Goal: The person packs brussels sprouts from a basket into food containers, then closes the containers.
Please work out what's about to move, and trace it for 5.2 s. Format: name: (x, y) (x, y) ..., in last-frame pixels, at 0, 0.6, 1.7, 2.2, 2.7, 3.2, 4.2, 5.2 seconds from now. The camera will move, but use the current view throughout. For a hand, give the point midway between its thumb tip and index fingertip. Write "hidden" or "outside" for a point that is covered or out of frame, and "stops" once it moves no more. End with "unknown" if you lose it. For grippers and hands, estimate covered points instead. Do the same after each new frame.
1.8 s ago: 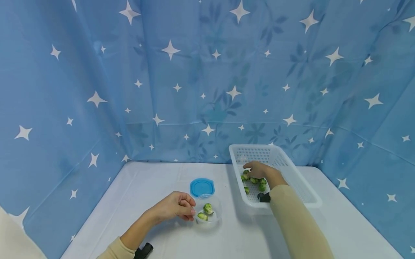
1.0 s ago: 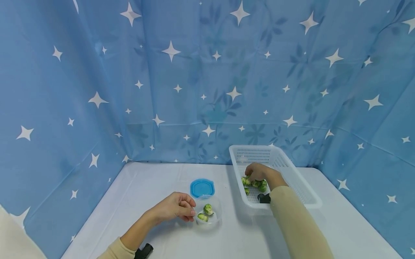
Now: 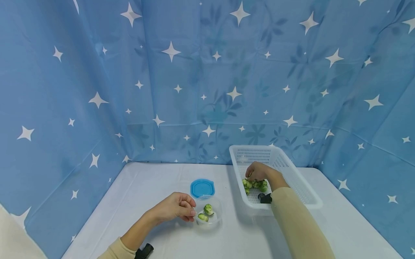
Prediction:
green brussels sprout: (250, 178) (250, 173) (238, 152) (229, 150) (220, 155) (215, 165) (210, 181) (206, 210)
right hand: (251, 179) (251, 172) (240, 152) (230, 151) (222, 156) (216, 167) (211, 182) (208, 211)

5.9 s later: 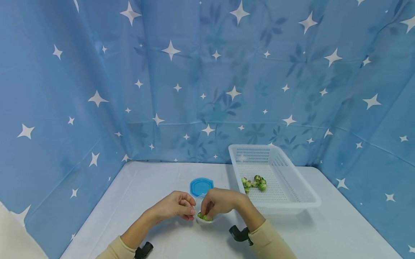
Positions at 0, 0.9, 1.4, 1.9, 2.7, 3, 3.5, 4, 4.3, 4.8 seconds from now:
right hand: (208, 219) (210, 220) (209, 217) (209, 215) (204, 200) (207, 193) (220, 169) (233, 158) (238, 155) (246, 153)

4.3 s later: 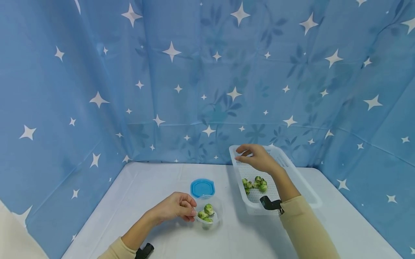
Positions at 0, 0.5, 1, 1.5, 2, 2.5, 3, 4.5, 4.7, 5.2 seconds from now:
green brussels sprout: (245, 181) (245, 181) (245, 181) (245, 181) (245, 181) (244, 182) (244, 178) (242, 157) (237, 153) (230, 149)
right hand: (239, 156) (246, 154) (252, 154) (254, 162) (247, 174) (249, 181) (248, 177) (243, 153) (239, 151) (231, 147)

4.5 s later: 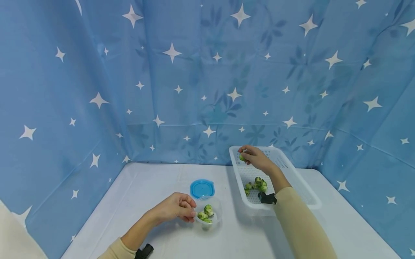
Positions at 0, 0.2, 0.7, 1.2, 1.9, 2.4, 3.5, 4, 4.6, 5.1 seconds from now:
green brussels sprout: (242, 158) (237, 154) (230, 149) (223, 156) (215, 178) (212, 190) (211, 211) (212, 213) stops
right hand: (243, 154) (239, 151) (231, 147) (224, 154) (216, 176) (211, 188) (210, 210) (211, 215) (213, 214) (211, 209)

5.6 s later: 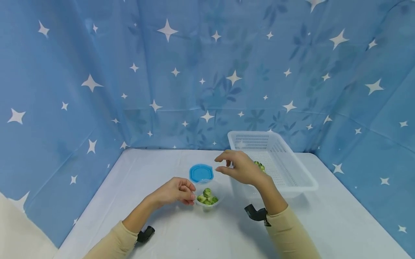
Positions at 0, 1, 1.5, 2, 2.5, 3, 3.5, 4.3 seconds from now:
right hand: (218, 168) (237, 141) (245, 139) (249, 142) (253, 149) (255, 158) (255, 162) (257, 164)

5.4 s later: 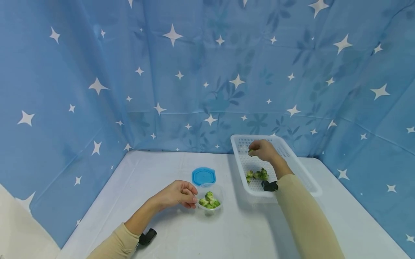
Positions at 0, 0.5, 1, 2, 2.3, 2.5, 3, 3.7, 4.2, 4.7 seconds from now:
dark green brussels sprout: (252, 153) (240, 144) (229, 148) (219, 168) (216, 177) (214, 181) (213, 188) (213, 193) stops
right hand: (252, 151) (241, 144) (230, 149) (221, 169) (217, 179) (215, 184) (214, 191) (215, 198) stops

